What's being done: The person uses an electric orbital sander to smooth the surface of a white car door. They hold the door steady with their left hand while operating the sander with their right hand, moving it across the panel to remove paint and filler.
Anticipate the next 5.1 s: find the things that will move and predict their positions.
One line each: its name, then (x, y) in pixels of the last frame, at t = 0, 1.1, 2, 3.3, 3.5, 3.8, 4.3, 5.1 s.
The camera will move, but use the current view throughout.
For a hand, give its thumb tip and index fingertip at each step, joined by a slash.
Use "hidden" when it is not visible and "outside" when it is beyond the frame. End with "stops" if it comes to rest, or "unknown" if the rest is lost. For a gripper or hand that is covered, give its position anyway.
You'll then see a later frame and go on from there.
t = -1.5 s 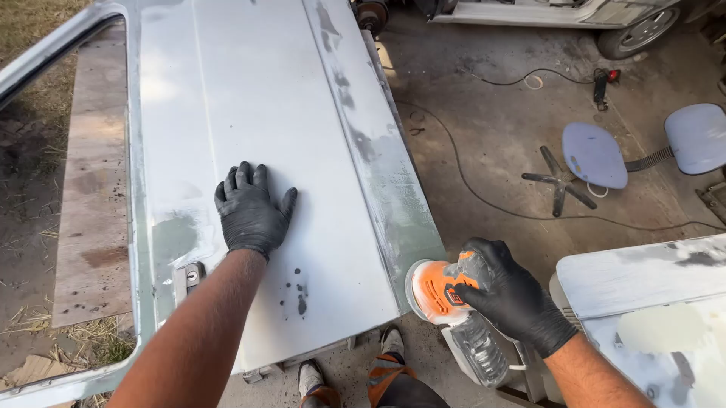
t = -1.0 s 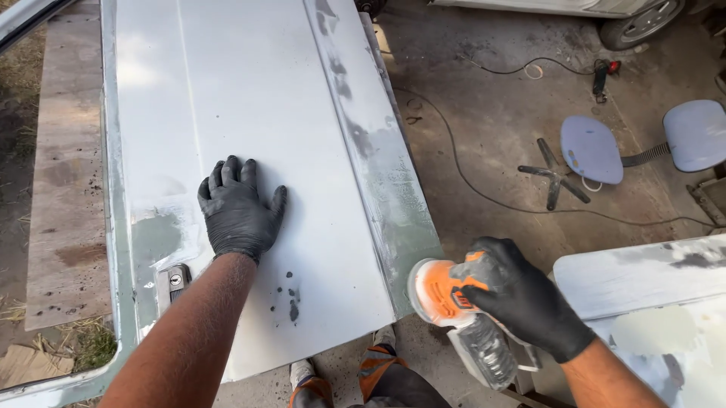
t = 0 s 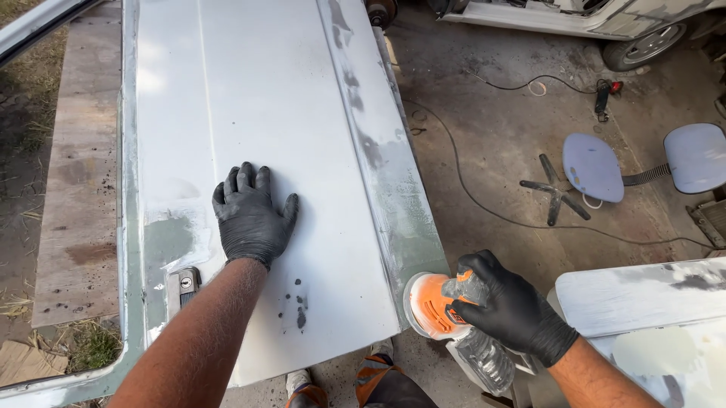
orange and gray orbital sander: (454, 312) (461, 306) (468, 303) (466, 308) (470, 313) (472, 305) (461, 297) (445, 298)
right hand: (454, 309)/(460, 267) (471, 292)/(479, 245) (519, 317)/(487, 273) (519, 313)/(488, 272) (486, 311)/(488, 270) (475, 293)/(488, 249) (458, 286)/(470, 230) (444, 294)/(448, 240)

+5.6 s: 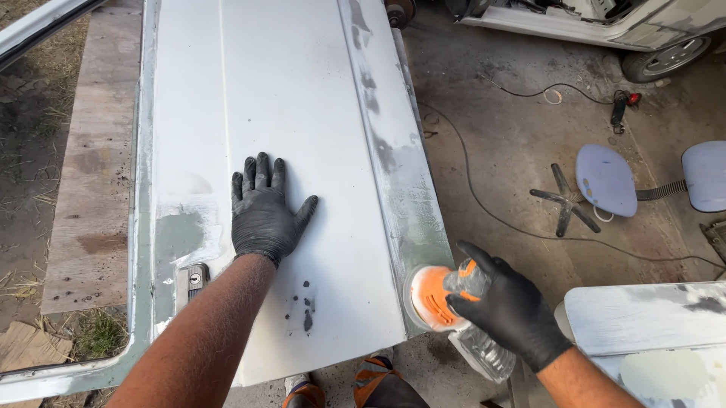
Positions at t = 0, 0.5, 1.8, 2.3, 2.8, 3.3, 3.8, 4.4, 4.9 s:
orange and gray orbital sander: (453, 304) (442, 262) (440, 244) (434, 241) (437, 259) (435, 246) (437, 257) (427, 225) (444, 300)
right hand: (453, 302)/(461, 244) (430, 250)/(444, 201) (430, 229)/(444, 182) (421, 228)/(434, 180) (428, 252)/(438, 202) (423, 237)/(434, 188) (427, 252)/(432, 200) (416, 213)/(423, 164) (442, 303)/(445, 246)

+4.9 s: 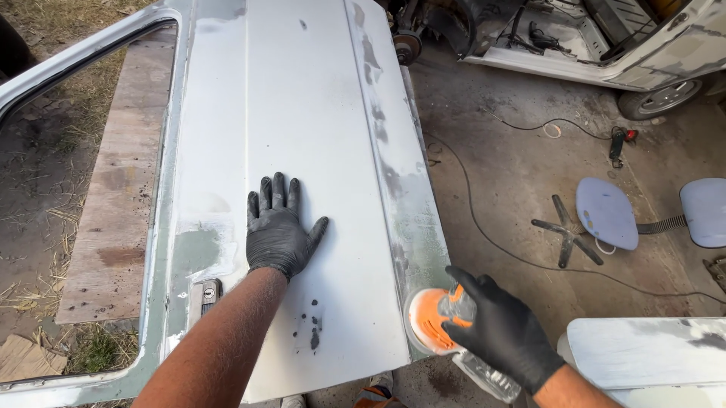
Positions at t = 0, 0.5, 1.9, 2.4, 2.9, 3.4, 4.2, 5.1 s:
orange and gray orbital sander: (449, 323) (447, 298) (449, 331) (454, 355) (449, 328) (448, 321) (449, 329) (451, 343)
right hand: (448, 326)/(451, 270) (441, 293)/(448, 241) (447, 336)/(449, 279) (456, 367)/(458, 305) (447, 334)/(447, 275) (444, 327)/(447, 270) (444, 338)/(445, 279) (451, 355)/(450, 295)

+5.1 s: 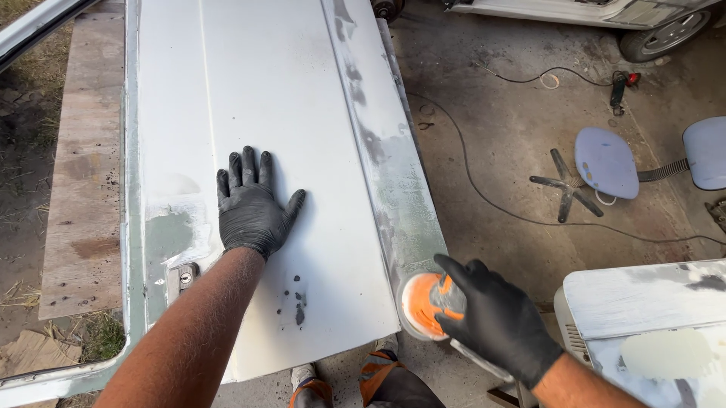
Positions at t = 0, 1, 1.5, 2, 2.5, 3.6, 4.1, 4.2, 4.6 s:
orange and gray orbital sander: (440, 307) (443, 320) (444, 317) (443, 313) (435, 300) (435, 296) (439, 312) (439, 315) (429, 276)
right hand: (441, 319)/(437, 259) (450, 337)/(444, 275) (451, 335)/(444, 275) (447, 328)/(443, 267) (436, 312)/(433, 251) (438, 309)/(429, 250) (444, 330)/(434, 267) (444, 327)/(437, 266) (428, 285)/(428, 229)

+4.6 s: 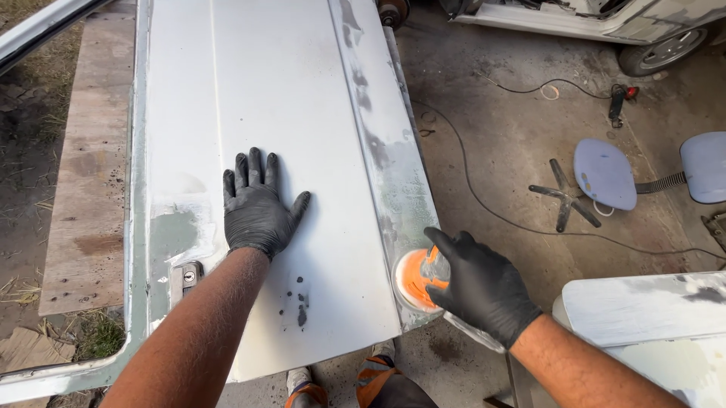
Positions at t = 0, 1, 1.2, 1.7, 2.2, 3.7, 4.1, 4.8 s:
orange and gray orbital sander: (431, 280) (445, 324) (444, 318) (441, 310) (445, 308) (451, 329) (452, 332) (451, 339)
right hand: (430, 290)/(430, 234) (452, 340)/(447, 279) (449, 335)/(445, 274) (442, 323)/(441, 263) (444, 318)/(449, 260) (460, 356)/(456, 289) (461, 359)/(462, 296) (469, 368)/(469, 323)

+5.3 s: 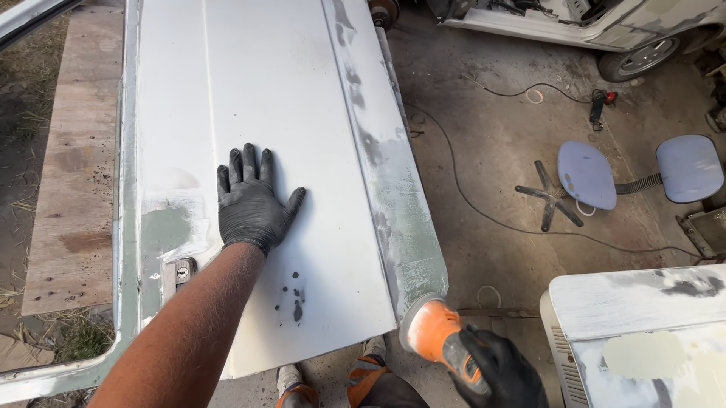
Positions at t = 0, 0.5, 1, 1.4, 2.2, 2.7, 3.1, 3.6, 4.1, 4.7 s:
orange and gray orbital sander: (445, 341) (439, 343) (450, 337) (482, 309) (433, 361) (474, 319) (472, 327) (475, 322) (469, 333) (453, 339)
right hand: (461, 371)/(464, 335) (450, 372)/(460, 342) (449, 364)/(479, 322) (486, 318)/(504, 276) (459, 357)/(492, 337) (484, 319)/(496, 292) (474, 345)/(503, 299) (490, 318)/(511, 303) (493, 328)/(500, 314) (469, 343)/(481, 328)

